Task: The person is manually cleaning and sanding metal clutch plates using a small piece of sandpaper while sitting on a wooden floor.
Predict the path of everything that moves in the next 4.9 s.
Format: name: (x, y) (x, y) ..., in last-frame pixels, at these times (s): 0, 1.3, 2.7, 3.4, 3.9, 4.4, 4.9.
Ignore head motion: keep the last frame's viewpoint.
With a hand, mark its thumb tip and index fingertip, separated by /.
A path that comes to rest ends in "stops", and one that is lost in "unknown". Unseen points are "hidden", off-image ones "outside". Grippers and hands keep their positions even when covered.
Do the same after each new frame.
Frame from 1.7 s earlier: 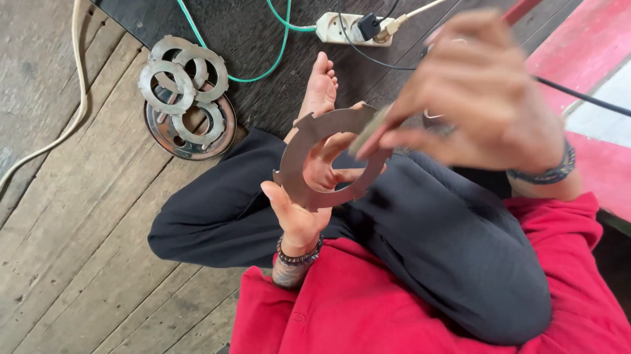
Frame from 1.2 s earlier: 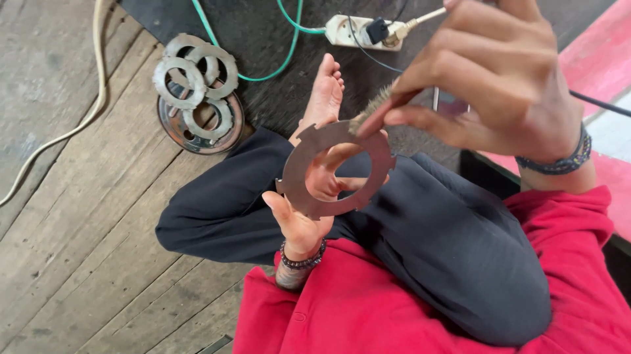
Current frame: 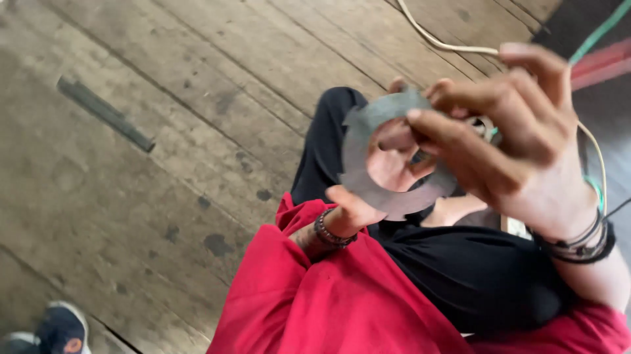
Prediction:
notched metal clutch plate: (399, 155) (437, 149) (413, 159) (437, 162) (444, 160) (448, 160) (446, 145)
pink-handled wire brush: (513, 103) (472, 180) (477, 108) (467, 145) (477, 132) (485, 142) (557, 165)
left hand: (329, 197)/(399, 88) (440, 226)/(433, 96) (352, 164)/(437, 139) (428, 239)/(444, 111) (433, 239)/(457, 103) (423, 229)/(465, 104) (404, 186)/(451, 60)
right hand: (421, 130)/(411, 111) (451, 186)/(437, 154) (426, 151)/(401, 141) (446, 157)/(456, 124) (465, 152)/(484, 110) (471, 159)/(481, 125) (523, 154)/(531, 129)

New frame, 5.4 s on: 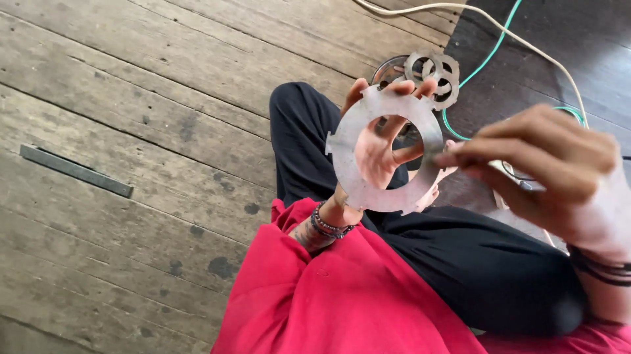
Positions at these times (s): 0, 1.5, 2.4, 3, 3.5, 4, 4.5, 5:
notched metal clutch plate: (386, 149) (462, 210) (464, 211) (458, 213) (464, 199) (470, 215) (458, 198) (474, 210)
pink-handled wire brush: (483, 162) (604, 186) (555, 197) (564, 192) (572, 196) (524, 189) (493, 191) (504, 208)
left hand: (354, 95)/(391, 76) (411, 178)/(497, 195) (432, 208)/(516, 201) (414, 200)/(496, 223) (408, 235)/(501, 154) (416, 270)/(509, 175) (419, 268)/(499, 169) (429, 273)/(501, 187)
right hand: (464, 172)/(454, 159) (517, 189)/(515, 179) (521, 220)/(509, 201) (530, 203)/(522, 192) (525, 203)/(551, 196) (499, 200)/(530, 179) (483, 205)/(505, 183) (495, 205)/(524, 183)

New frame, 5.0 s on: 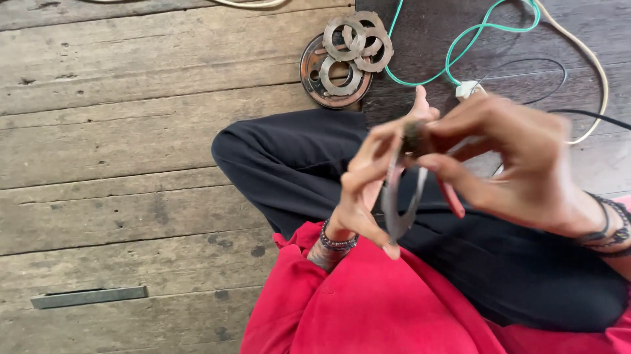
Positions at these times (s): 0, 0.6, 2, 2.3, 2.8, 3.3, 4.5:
notched metal clutch plate: (404, 184) (399, 192) (382, 160) (375, 152) (363, 142) (333, 151) (349, 183)
pink-handled wire brush: (434, 165) (441, 138) (407, 178) (410, 161) (404, 186) (425, 164) (421, 133)
left hand: (398, 260)/(411, 155) (374, 252)/(413, 146) (368, 227)/(396, 152) (373, 219)/(397, 124) (366, 204)/(344, 97) (304, 149)/(307, 98) (339, 254)/(350, 100)
right hand: (427, 165)/(438, 134) (429, 141)/(432, 128) (391, 172)/(381, 160) (389, 163)/(379, 143) (393, 198)/(375, 179) (404, 171)/(386, 158) (403, 129)/(397, 111)

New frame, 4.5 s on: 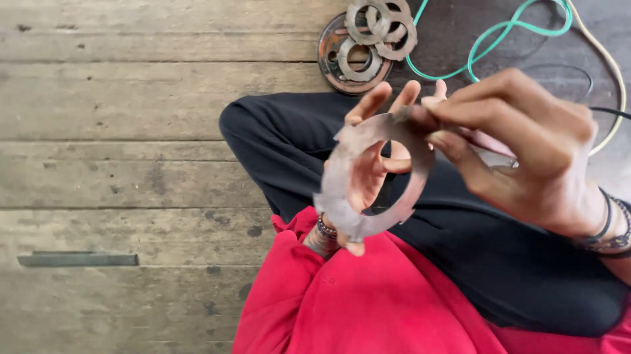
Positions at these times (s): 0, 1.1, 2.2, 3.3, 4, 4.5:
notched metal clutch plate: (376, 175) (263, 208) (237, 231) (240, 221) (253, 212) (243, 227)
pink-handled wire brush: (463, 133) (291, 150) (302, 138) (304, 141) (306, 132) (305, 150)
left hand: (356, 247)/(388, 88) (240, 237)/(243, 163) (242, 287)/(208, 180) (250, 274)/(207, 181) (246, 247)/(223, 175) (247, 286)/(221, 174)
right hand: (442, 126)/(443, 106) (317, 152)/(278, 142) (324, 136)/(304, 128) (326, 137)/(304, 129) (328, 127)/(303, 119) (327, 147)/(302, 142)

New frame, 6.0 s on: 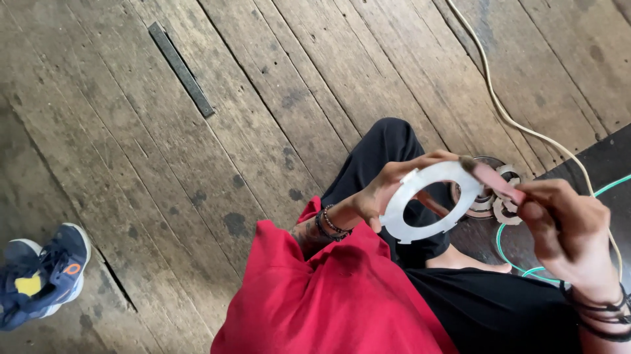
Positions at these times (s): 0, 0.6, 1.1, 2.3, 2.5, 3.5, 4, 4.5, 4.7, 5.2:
notched metal clutch plate: (432, 201) (446, 202) (445, 207) (457, 212) (456, 194) (452, 185) (449, 202) (449, 203) (456, 213) (421, 148)
pink-handled wire brush: (511, 193) (487, 206) (538, 195) (490, 187) (478, 194) (475, 213) (503, 196) (475, 227) (491, 206) (486, 223)
left hand: (381, 230)/(449, 163) (405, 244)/(470, 166) (399, 206)/(482, 187) (428, 266)/(488, 154) (433, 261)/(472, 134) (425, 237)/(468, 126) (415, 244)/(476, 145) (408, 244)/(483, 152) (408, 238)/(490, 161) (394, 186)/(429, 105)
right hand: (527, 218)/(513, 199) (504, 221)/(494, 204) (534, 200)/(545, 189) (490, 204)/(508, 168) (480, 212)/(486, 180) (473, 229)/(471, 198) (509, 214)/(511, 182) (482, 236)/(471, 214) (492, 227)/(486, 203) (493, 241)/(482, 215)

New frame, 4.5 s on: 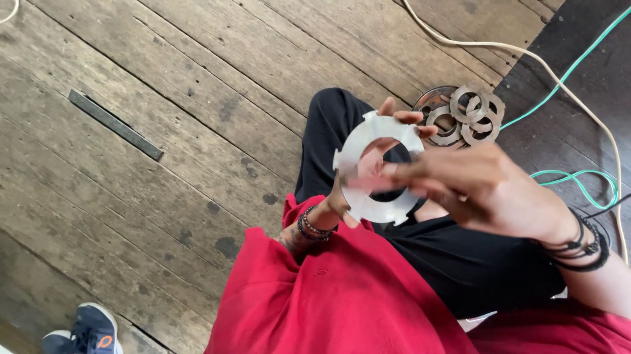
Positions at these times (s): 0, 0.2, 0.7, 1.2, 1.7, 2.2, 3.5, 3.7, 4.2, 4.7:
notched metal clutch plate: (381, 168) (387, 177) (333, 124) (361, 141) (352, 147) (377, 172) (400, 160) (402, 159) (403, 174) (401, 173)
pink-handled wire brush: (409, 184) (417, 156) (420, 174) (418, 181) (440, 177) (448, 136) (473, 100) (471, 123) (491, 87) (501, 129)
left hand: (356, 225)/(394, 101) (351, 221)/(399, 110) (315, 177)/(329, 74) (346, 202)/(356, 79) (324, 197)/(345, 84) (343, 225)/(382, 103) (380, 214)/(403, 119) (380, 213)/(397, 122) (377, 229)/(405, 129) (376, 240)/(417, 133)
right hand: (421, 188)/(399, 173) (427, 176)/(410, 156) (435, 188)/(412, 169) (425, 190)/(410, 178) (442, 184)/(428, 173) (459, 146)/(448, 127) (479, 111)/(473, 98) (478, 119)/(476, 100) (497, 101)/(496, 84) (496, 137)/(494, 122)

